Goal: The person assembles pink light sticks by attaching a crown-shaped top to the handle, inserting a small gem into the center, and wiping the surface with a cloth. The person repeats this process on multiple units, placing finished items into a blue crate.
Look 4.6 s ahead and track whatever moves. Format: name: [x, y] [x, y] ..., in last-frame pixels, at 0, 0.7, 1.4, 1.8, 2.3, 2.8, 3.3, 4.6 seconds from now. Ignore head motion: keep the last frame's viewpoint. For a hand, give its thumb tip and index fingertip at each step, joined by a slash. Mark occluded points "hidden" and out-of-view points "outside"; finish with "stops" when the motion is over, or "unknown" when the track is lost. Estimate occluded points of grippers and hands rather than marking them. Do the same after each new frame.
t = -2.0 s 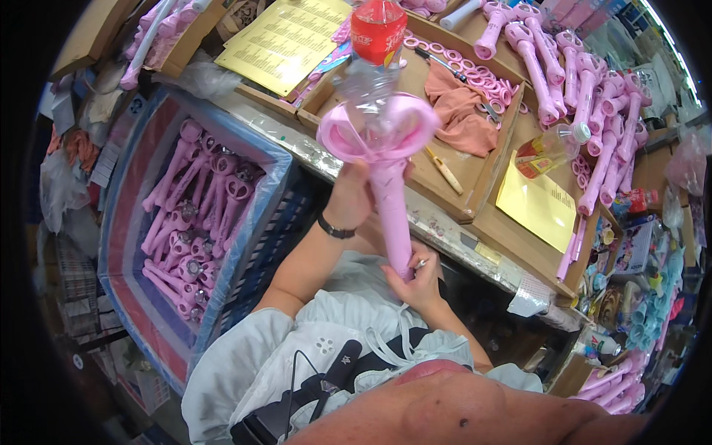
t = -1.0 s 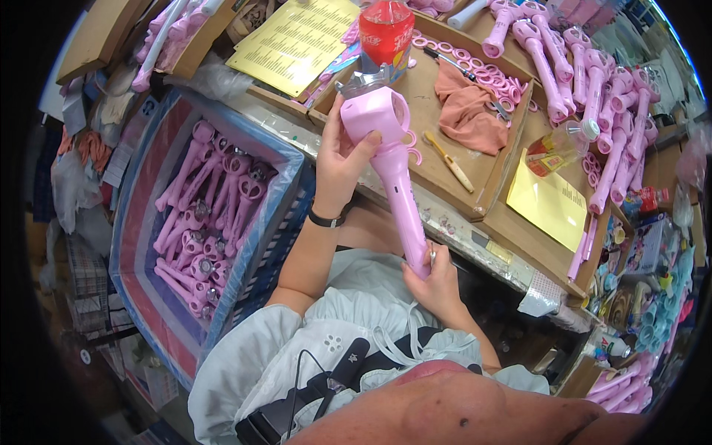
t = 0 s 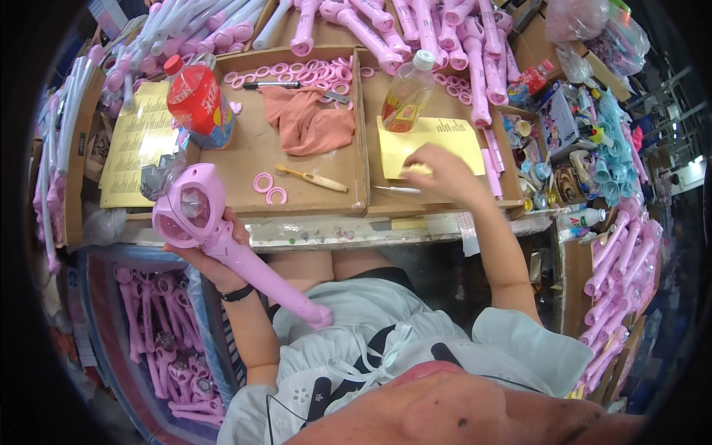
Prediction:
pink light stick with silver crown: [226, 245] [236, 236] [225, 241] [225, 258] [251, 256] [247, 258] [248, 257] [247, 127]
clear sticker with black text: hidden hidden [444, 129] [455, 129] [362, 207] [324, 219] [322, 220] [299, 197]
left hand: [166, 248]/[208, 192] [174, 234]/[224, 188] [168, 249]/[206, 196] [176, 323]/[173, 230] [219, 315]/[211, 234] [215, 311]/[212, 236] [214, 306]/[214, 232] [233, 184]/[244, 149]
right hand: [409, 175]/[413, 166] [440, 128]/[438, 116] [448, 126]/[451, 122] [461, 114]/[462, 111] [382, 198]/[385, 193] [344, 210]/[349, 204] [343, 210]/[348, 202] [308, 243]/[312, 207]

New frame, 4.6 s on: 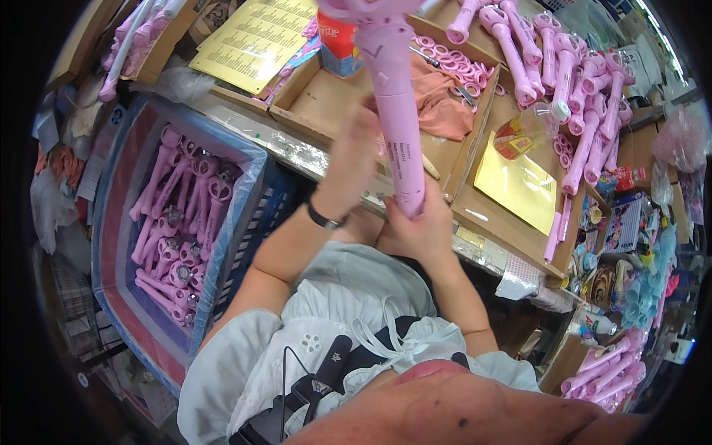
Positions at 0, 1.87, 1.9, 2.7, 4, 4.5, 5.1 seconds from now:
pink light stick with silver crown: [389, 72] [378, 152] [379, 154] [560, 45] hidden hidden hidden
pink light stick with silver crown: [214, 212] [214, 212] [214, 212] hidden [220, 215] [181, 209] [325, 112]
salmon-orange cloth: [442, 103] [442, 103] [442, 103] [442, 103] [442, 103] [442, 103] [454, 77]
clear sticker with black text: [400, 159] [403, 220] [404, 221] hidden hidden hidden hidden
left hand: [369, 111]/[382, 89] [352, 106]/[333, 75] [352, 106]/[333, 75] [278, 200]/[286, 200] [220, 226]/[211, 218] [186, 234]/[185, 237] [319, 200]/[307, 151]
right hand: [385, 203]/[406, 175] [398, 286]/[387, 265] [400, 286]/[388, 265] [564, 72]/[563, 74] [630, 286]/[627, 295] [470, 142]/[469, 126] [477, 49]/[473, 44]

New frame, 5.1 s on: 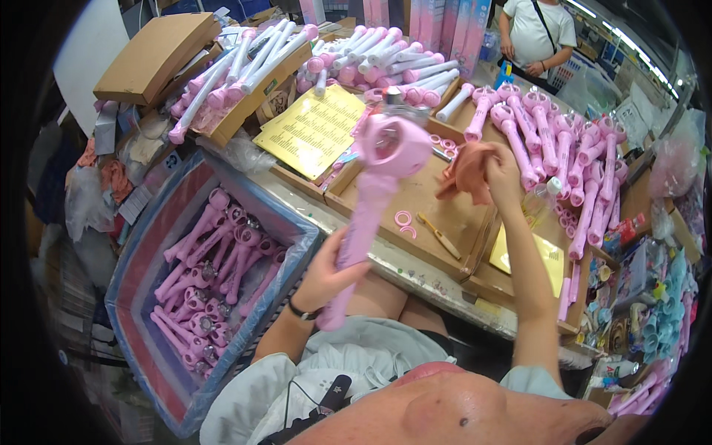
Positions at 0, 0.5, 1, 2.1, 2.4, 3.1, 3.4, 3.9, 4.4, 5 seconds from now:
pink light stick with silver crown: [372, 200] [453, 218] [471, 206] [374, 243] [333, 235] [352, 244] [353, 246] [367, 245] [379, 249] [401, 264]
salmon-orange cloth: [469, 172] [442, 215] [446, 223] [416, 319] [442, 314] [473, 266] [421, 290] [370, 324] [458, 235] [451, 215]
left hand: [365, 266]/[356, 229] [443, 270]/[434, 225] [369, 253]/[383, 241] [346, 223]/[357, 198] [280, 237]/[311, 194] [344, 211]/[362, 203] [356, 230]/[355, 205] [382, 259]/[341, 200] [399, 262]/[366, 204] [401, 278]/[412, 241]
right hand: [486, 148]/[483, 144] [461, 197]/[455, 187] [487, 205]/[465, 195] [410, 319]/[396, 291] [429, 286]/[428, 280] [491, 238]/[470, 235] [429, 263]/[414, 264] [366, 329]/[367, 296] [427, 242]/[439, 208] [432, 221]/[427, 191]

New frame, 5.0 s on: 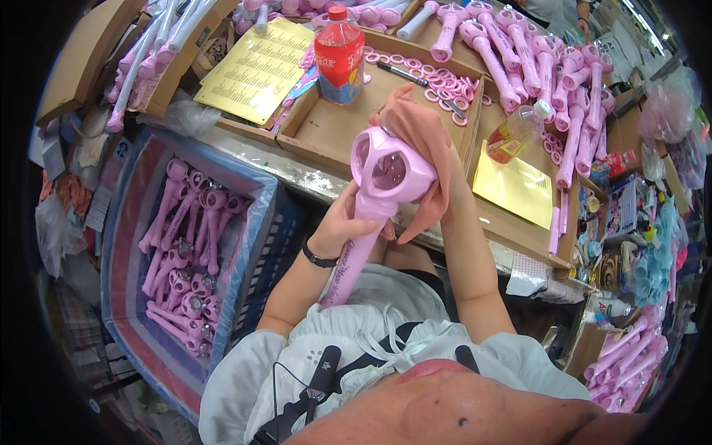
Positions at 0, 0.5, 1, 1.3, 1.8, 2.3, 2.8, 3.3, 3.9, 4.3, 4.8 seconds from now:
pink light stick with silver crown: [372, 214] [364, 217] [344, 213] [329, 213] [333, 200] [338, 205] [320, 202] [329, 203] [334, 207] [344, 208] [354, 206]
salmon-orange cloth: [425, 145] [409, 161] [413, 182] [442, 97] [421, 124] stops
small white-handled tool: hidden hidden hidden hidden [477, 212] [477, 212] [477, 212] [480, 222] [381, 201] [381, 200] [397, 206]
left hand: [375, 225]/[382, 178] [375, 200]/[366, 172] [323, 171]/[375, 174] [328, 183]/[377, 186] [309, 163]/[342, 168] [312, 163]/[355, 170] [294, 169]/[354, 172] [310, 169]/[358, 171] [312, 169]/[351, 172] [315, 170]/[350, 179] [341, 188]/[348, 178]
right hand: [403, 155]/[393, 119] [433, 143]/[408, 115] [413, 139]/[409, 125] [443, 93]/[458, 69] [557, 357]/[559, 342] [561, 394]/[559, 380] [559, 375]/[555, 354] [484, 223]/[486, 224] [394, 212]/[398, 198] [398, 210]/[398, 199] [395, 213]/[397, 205]

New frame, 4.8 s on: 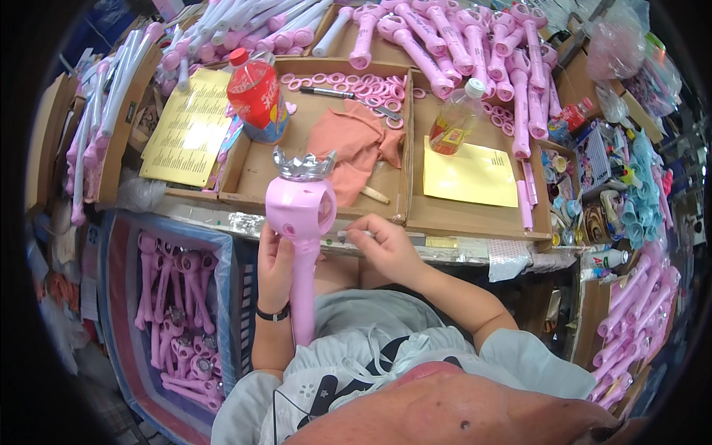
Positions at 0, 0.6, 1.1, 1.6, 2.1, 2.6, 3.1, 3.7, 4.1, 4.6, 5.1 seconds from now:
small white-handled tool: [349, 233] [347, 242] [361, 232] [356, 232] [358, 230] [375, 229] [360, 231] [376, 235] [352, 235] [366, 234] [343, 241]
left hand: [284, 234]/[292, 220] [292, 229]/[301, 211] [285, 226]/[300, 213] [278, 225]/[298, 213] [282, 225]/[298, 215] [297, 233]/[296, 209] [299, 237]/[291, 211] [305, 244]/[290, 214] [288, 234]/[293, 216] [293, 237]/[293, 217] [298, 233]/[294, 215]
right hand: [346, 241]/[347, 233] [353, 241]/[358, 232] [352, 237]/[358, 227] [351, 237]/[360, 229] [354, 235]/[359, 228] [358, 227]/[359, 235] [356, 237]/[358, 227] [354, 236]/[360, 236] [348, 241]/[354, 227] [348, 234]/[354, 235] [344, 237]/[355, 239]

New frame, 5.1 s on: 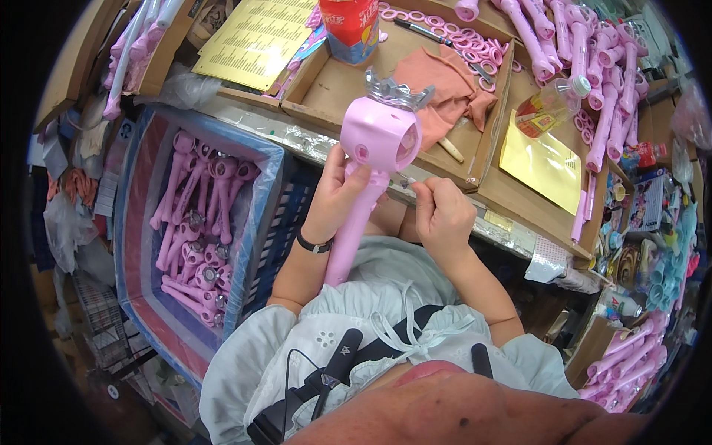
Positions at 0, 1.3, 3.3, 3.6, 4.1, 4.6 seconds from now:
small white-handled tool: [409, 187] [420, 178] [430, 188] [423, 191] [424, 187] [427, 183]
left hand: [366, 164]/[365, 144] [353, 148]/[369, 143] [393, 200]/[355, 124] [395, 201]/[356, 124] [396, 202]/[357, 122] [392, 198]/[356, 128]
right hand: [414, 183]/[425, 189] [416, 185]/[424, 178] [425, 187]/[428, 186] [425, 185]/[424, 188] [428, 183]/[426, 189] [433, 188]/[429, 188]

